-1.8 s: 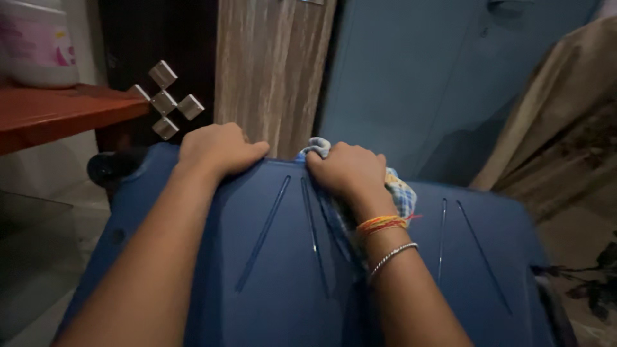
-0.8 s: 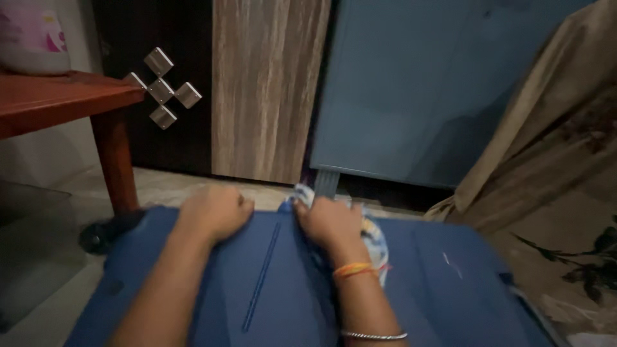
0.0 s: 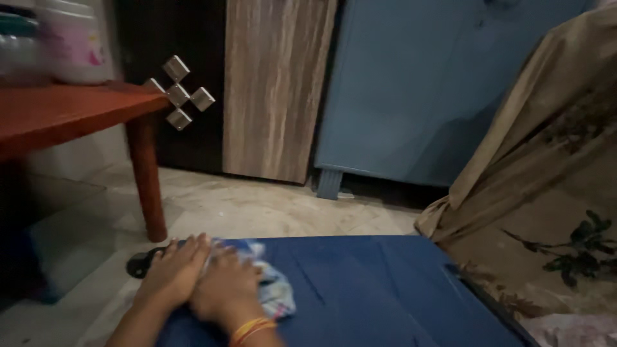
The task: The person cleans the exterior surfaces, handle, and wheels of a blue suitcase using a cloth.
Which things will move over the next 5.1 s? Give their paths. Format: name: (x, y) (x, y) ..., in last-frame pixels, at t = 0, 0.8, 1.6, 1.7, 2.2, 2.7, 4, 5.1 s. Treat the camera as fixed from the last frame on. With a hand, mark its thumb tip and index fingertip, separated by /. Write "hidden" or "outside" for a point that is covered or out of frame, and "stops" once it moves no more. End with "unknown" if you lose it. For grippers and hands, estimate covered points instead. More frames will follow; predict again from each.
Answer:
blue and white checked cloth: (258, 275) (242, 286) (206, 337) (205, 307) outside outside (270, 337) (441, 332)
left hand: (203, 252)/(201, 234) (207, 243)/(209, 230) (121, 304)/(159, 289) (128, 304)/(153, 286) (165, 317)/(163, 291) (120, 323)/(171, 291) (220, 321)/(205, 278) (297, 306)/(282, 289)
right hand: (199, 276)/(228, 245) (223, 292)/(252, 259) outside/(192, 324) (162, 323)/(193, 292) outside/(200, 343) outside/(219, 343) outside (402, 321)/(430, 315)

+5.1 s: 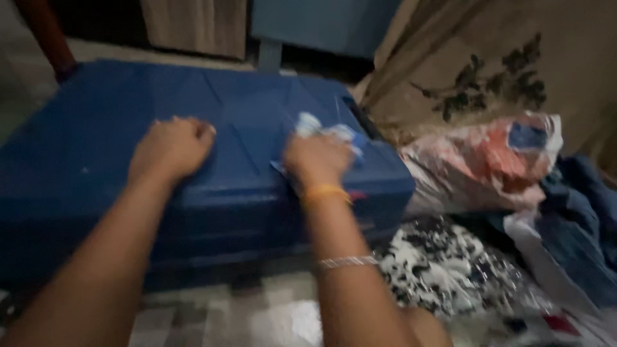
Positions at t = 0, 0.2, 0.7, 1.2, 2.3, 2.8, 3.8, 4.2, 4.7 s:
blue and white checked cloth: (326, 140) (240, 138) (288, 145) (234, 140) (235, 176) (237, 181) (216, 169) (124, 175) (273, 164)
left hand: (205, 126)/(197, 123) (199, 110)/(194, 120) (215, 133)/(213, 122) (198, 113)/(213, 130) (145, 139)/(138, 123) (144, 141)/(140, 131) (33, 147)/(55, 144) (14, 143)/(37, 142) (63, 168)/(38, 142)
right hand: (293, 132)/(321, 133) (212, 153)/(216, 138) (253, 142)/(273, 140) (235, 117)/(228, 147) (220, 154)/(235, 130) (222, 158)/(240, 128) (156, 160)/(181, 149) (38, 187)/(55, 157) (268, 141)/(284, 126)

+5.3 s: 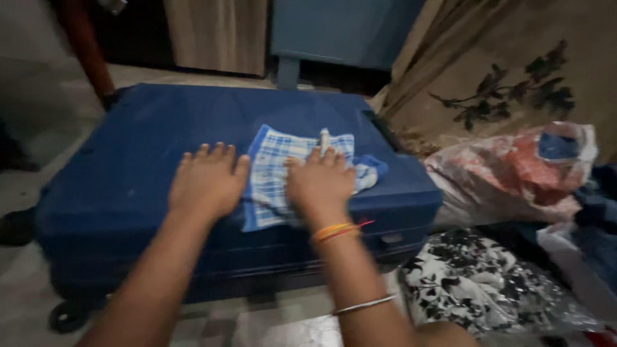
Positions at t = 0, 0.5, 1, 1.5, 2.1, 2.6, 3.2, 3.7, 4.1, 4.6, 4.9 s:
blue and white checked cloth: (299, 173) (379, 173) (369, 170) (356, 174) (355, 172) (328, 183) (342, 169) (333, 143) (339, 144) (338, 135) (355, 161)
left hand: (243, 158)/(226, 143) (227, 162)/(215, 142) (310, 156)/(292, 130) (321, 143)/(312, 136) (315, 154)/(304, 148) (286, 146)/(273, 161) (316, 145)/(308, 131) (313, 127)/(301, 141) (311, 126)/(295, 107) (312, 136)/(300, 119) (319, 131)/(310, 120)
right hand: (294, 159)/(319, 145) (376, 180)/(386, 178) (369, 160)/(397, 154) (333, 182)/(345, 148) (326, 170)/(340, 145) (296, 176)/(323, 155) (325, 180)/(343, 157) (318, 131)/(330, 128) (319, 152)/(325, 135) (349, 129)/(349, 137) (352, 174)/(369, 160)

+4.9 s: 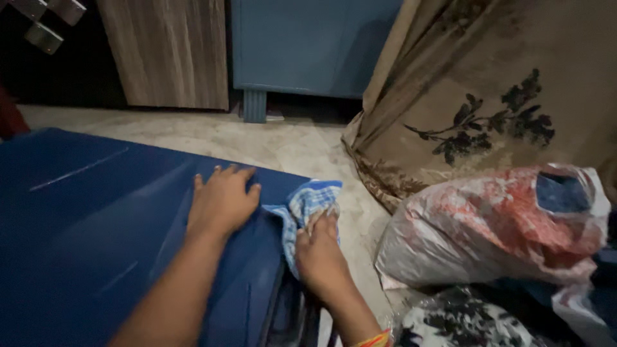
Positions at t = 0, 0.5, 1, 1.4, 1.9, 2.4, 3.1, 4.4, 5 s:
blue hard-shell suitcase: (135, 241) (135, 241) (135, 241) (135, 241) (135, 241) (135, 241) (105, 259) (100, 42) (79, 33)
blue and white checked cloth: (307, 212) (300, 259) (291, 271) (278, 296) (284, 253) (307, 221) (322, 266) hidden hidden
left hand: (257, 185)/(248, 171) (275, 240)/(272, 224) (258, 236)/(252, 235) (254, 233)/(261, 244) (267, 244)/(264, 227) (284, 250)/(272, 226) (304, 298)/(271, 259) unknown
right hand: (302, 229)/(322, 208) (284, 279)/(291, 261) (259, 297)/(275, 278) (259, 305)/(275, 287) (262, 278)/(278, 261) (281, 231)/(294, 209) (312, 269)/(309, 268) unknown

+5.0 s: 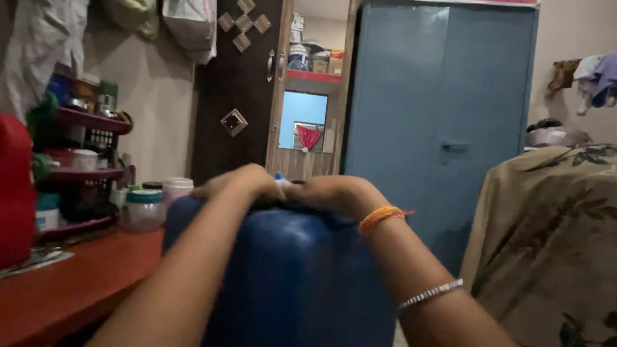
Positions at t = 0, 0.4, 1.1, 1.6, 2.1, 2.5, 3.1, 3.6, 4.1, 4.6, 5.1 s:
blue hard-shell suitcase: (284, 275) (281, 302) (319, 346) (311, 338) (302, 329) (285, 323) (283, 335) (281, 334) (284, 328) (289, 326) (284, 324)
blue and white checked cloth: (282, 183) (311, 205) (374, 230) (309, 286) (299, 329) outside (337, 299) (358, 331) (362, 340) outside outside
left hand: (283, 198)/(251, 185) (282, 225)/(270, 213) (323, 220)/(318, 214) (269, 196)/(278, 192) (288, 215)/(302, 216) (306, 241)/(313, 219) (351, 270)/(350, 230) (384, 259)/(375, 240) outside/(365, 313) outside/(363, 334) outside
right hand: (282, 192)/(299, 204) (304, 220)/(324, 230) (333, 236)/(349, 200) (284, 256)/(291, 223) (265, 331)/(288, 288) outside/(302, 320) (360, 258)/(368, 249) (392, 275)/(379, 281) (363, 344)/(349, 319) outside outside

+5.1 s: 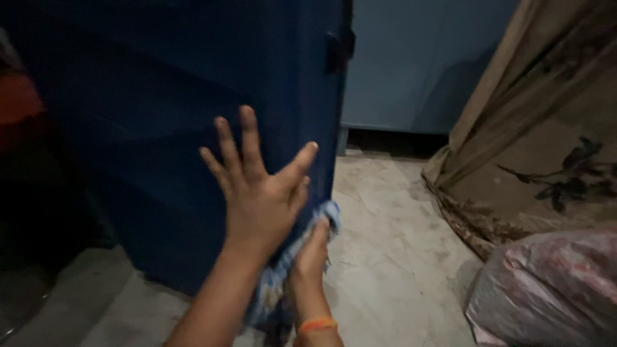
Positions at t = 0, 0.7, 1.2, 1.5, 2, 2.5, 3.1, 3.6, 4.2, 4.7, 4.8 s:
blue hard-shell suitcase: (198, 116) (228, 146) (227, 149) (209, 147) (219, 146) (186, 139) (191, 101) (175, 96) (193, 100) (181, 69) (209, 67)
blue and white checked cloth: (294, 251) (313, 225) (308, 254) (337, 179) (308, 262) (332, 170) outside outside (402, 100) (482, 76) (516, 74)
left hand: (308, 174)/(316, 150) (312, 204)/(312, 169) (314, 225)/(316, 197) (309, 224)/(305, 195) (261, 252)/(220, 214) outside outside outside outside outside outside
right hand: (325, 214)/(302, 196) (330, 217)/(307, 198) (320, 243)/(303, 230) (358, 171)/(338, 162) (329, 200)/(328, 191) (313, 172)/(329, 162) outside (183, 29)/outside (360, 100)/(374, 127) (408, 83)/(439, 89) (452, 83)/(469, 99)

